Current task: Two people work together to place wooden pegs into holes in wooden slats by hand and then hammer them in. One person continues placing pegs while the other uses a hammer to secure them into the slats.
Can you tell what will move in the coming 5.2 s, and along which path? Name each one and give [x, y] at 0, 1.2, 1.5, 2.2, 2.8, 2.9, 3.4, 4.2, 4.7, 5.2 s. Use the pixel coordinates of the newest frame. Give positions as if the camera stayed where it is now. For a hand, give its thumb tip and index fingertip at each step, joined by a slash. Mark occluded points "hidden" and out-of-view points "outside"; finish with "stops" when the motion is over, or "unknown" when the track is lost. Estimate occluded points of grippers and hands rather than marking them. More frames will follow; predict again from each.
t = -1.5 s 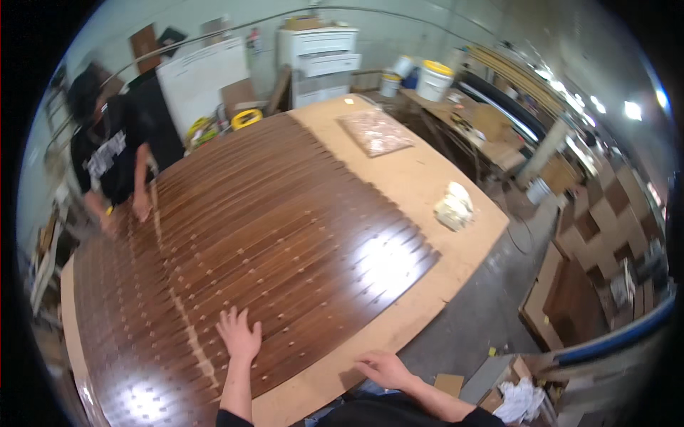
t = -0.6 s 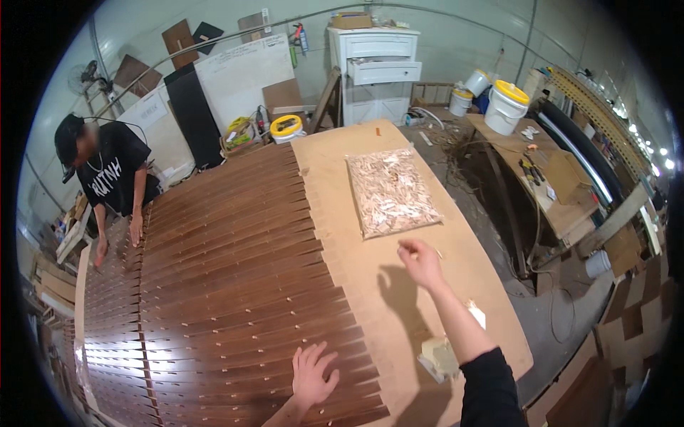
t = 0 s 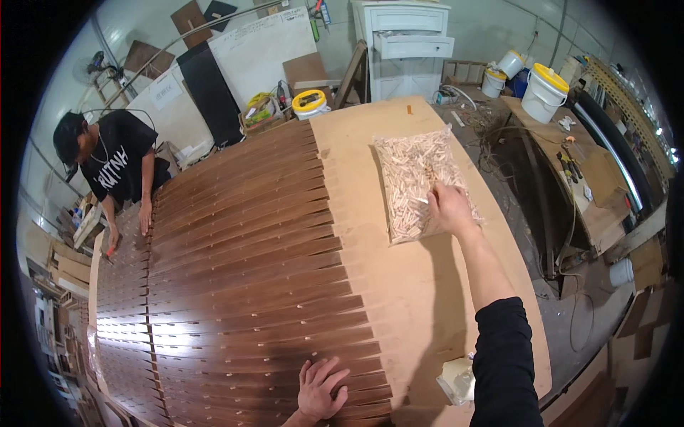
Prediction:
clear plastic bag of wooden pegs: [422, 184] [442, 271] stops
handful of wooden pegs: hidden hidden hidden hidden hidden hidden [196, 372] [200, 353] [196, 349] [197, 337]
left hand: [345, 389]/[348, 373] [346, 385]/[347, 371] [349, 385]/[350, 370] [356, 377]/[354, 361] [256, 383]/[263, 381] [236, 379]/[240, 377] [197, 360]/[199, 358] [195, 344]/[201, 340] [189, 338]/[198, 331] [191, 324]/[201, 317]
right hand: [432, 195]/[436, 193] [439, 257]/[445, 252] [457, 247]/[459, 247] [472, 293]/[464, 305] [244, 391]/[253, 389] [220, 389]/[229, 386] [190, 381]/[187, 375] [199, 310]/[203, 305] [195, 310]/[194, 307] [196, 326]/[198, 322]

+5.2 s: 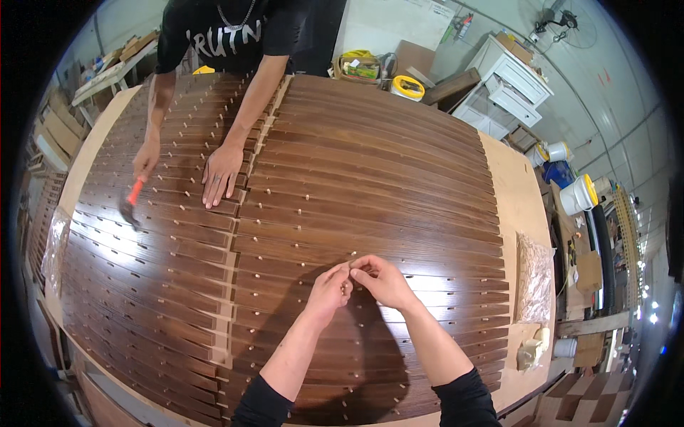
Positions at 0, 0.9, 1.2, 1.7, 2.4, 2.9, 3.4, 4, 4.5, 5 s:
handful of wooden pegs: [344, 288] [332, 279] [340, 290] [329, 290] [338, 297] hidden hidden hidden hidden hidden
small wooden peg: hidden hidden hidden [354, 242] hidden hidden [361, 226] [383, 236] [387, 237] hidden
left hand: [346, 270]/[356, 263] [331, 263]/[340, 260] [338, 272]/[348, 271] [321, 267]/[340, 281] [337, 275]/[352, 283] [337, 273]/[350, 278] [336, 257]/[338, 236] [338, 257]/[354, 230] [332, 255]/[335, 244] [334, 251]/[333, 246]
right hand: [354, 275]/[350, 269] [356, 235]/[362, 237] [356, 240]/[359, 233] [360, 242]/[357, 239] [362, 239]/[362, 235] [360, 237]/[361, 234] [368, 221]/[368, 221] [390, 234]/[383, 238] [397, 236]/[393, 239] [454, 260]/[452, 252]

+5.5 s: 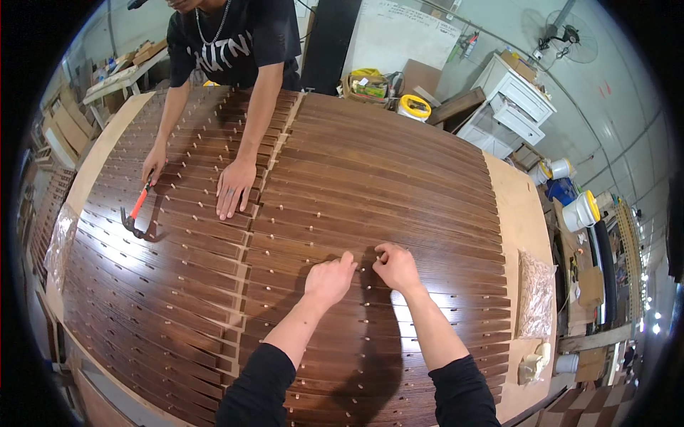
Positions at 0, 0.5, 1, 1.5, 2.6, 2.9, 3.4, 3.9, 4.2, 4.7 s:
small wooden peg: hidden hidden hidden [356, 273] [362, 281] [397, 282] [394, 353] [350, 390] [289, 389] hidden
left hand: [354, 265]/[345, 264] [356, 266]/[347, 266] [335, 242]/[337, 247] [347, 268]/[362, 278] [356, 281]/[357, 286] [366, 287]/[370, 293] [300, 322]/[318, 327] [265, 370]/[266, 366] [180, 359]/[171, 360] [184, 346]/[178, 350]
right hand: [379, 260]/[379, 251] [369, 254]/[375, 253] [364, 256]/[368, 250] [356, 294]/[356, 288] [369, 280]/[369, 279] [398, 271]/[397, 276] [401, 336]/[400, 341] [350, 380]/[352, 381] [295, 383]/[292, 382] [197, 362]/[191, 345]

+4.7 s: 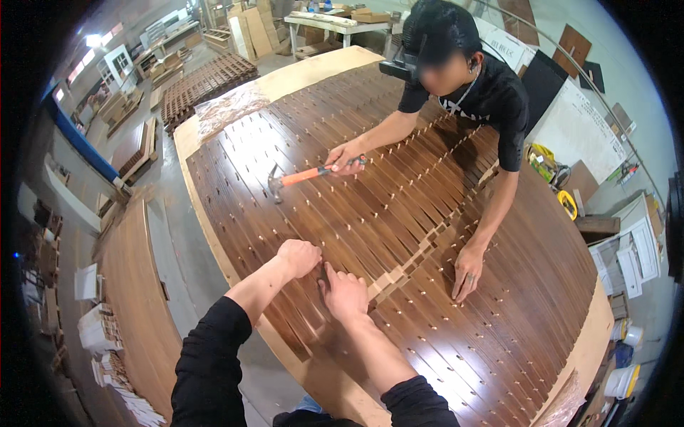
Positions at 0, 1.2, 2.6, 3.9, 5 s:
handful of wooden pegs: hidden hidden hidden [429, 350] [459, 313]
left hand: [320, 261]/[308, 260] [257, 289]/[263, 297] [271, 305]/[272, 305] [437, 341]/[440, 342] [467, 300]/[470, 309]
right hand: [325, 281]/[331, 265] [351, 282]/[351, 276] [328, 284]/[334, 262] [482, 345]/[485, 345] [504, 278]/[505, 281]

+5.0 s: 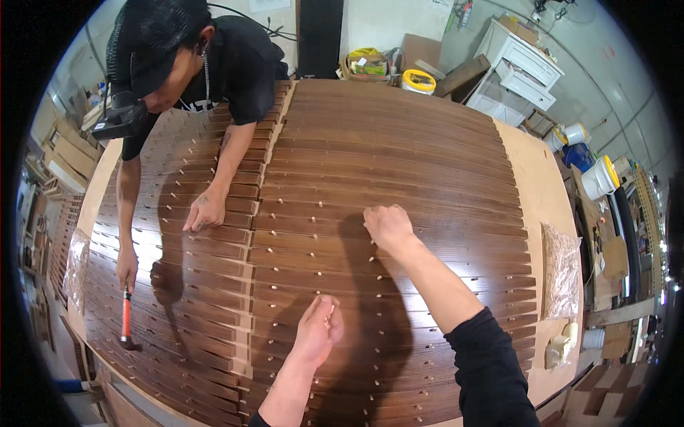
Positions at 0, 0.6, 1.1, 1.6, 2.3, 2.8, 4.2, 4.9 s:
handful of wooden pegs: [328, 318] [339, 301] [346, 287] [348, 284] [353, 258] [345, 263] hidden [373, 289]
small wooden peg: hidden hidden hidden hidden [357, 236] [369, 197] stops
left hand: [327, 298]/[337, 305] [355, 258]/[357, 247] [351, 274]/[359, 265] [351, 264]/[358, 264] [354, 239]/[360, 242] [349, 251]/[352, 243] [383, 262]/[384, 265] [374, 265]/[383, 261]
right hand: [368, 226]/[374, 226] [362, 271]/[358, 269] [387, 205]/[386, 204] [371, 214]/[378, 211] [364, 241]/[362, 235] [373, 194]/[378, 194] [409, 260]/[407, 258] [417, 248]/[423, 244]

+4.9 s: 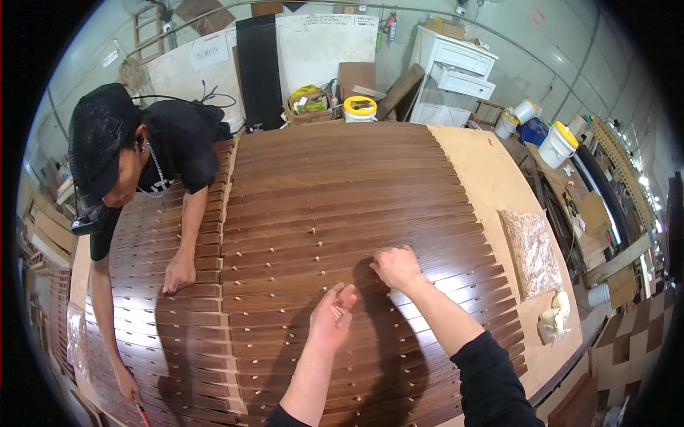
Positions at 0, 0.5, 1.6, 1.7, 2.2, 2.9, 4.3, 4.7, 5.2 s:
handful of wooden pegs: [338, 312] [335, 310] [365, 311] [361, 312] [365, 313] hidden hidden [346, 255] hidden
small wooden peg: hidden hidden hidden [367, 306] [379, 280] hidden hidden hidden hidden
small wooden peg: hidden hidden hidden hidden hidden [348, 262] hidden hidden [359, 237]
left hand: [332, 289]/[341, 284] [328, 291]/[340, 288] [363, 300]/[369, 289] [361, 304]/[368, 290] [367, 302]/[366, 295] [339, 256]/[347, 264] [343, 244]/[341, 242] [348, 237]/[347, 236] [362, 230]/[354, 233]
right hand: [372, 265]/[378, 260] [375, 267]/[380, 262] [366, 316]/[368, 306] [367, 313]/[367, 303] [384, 275]/[390, 274] [380, 283]/[385, 282] stops

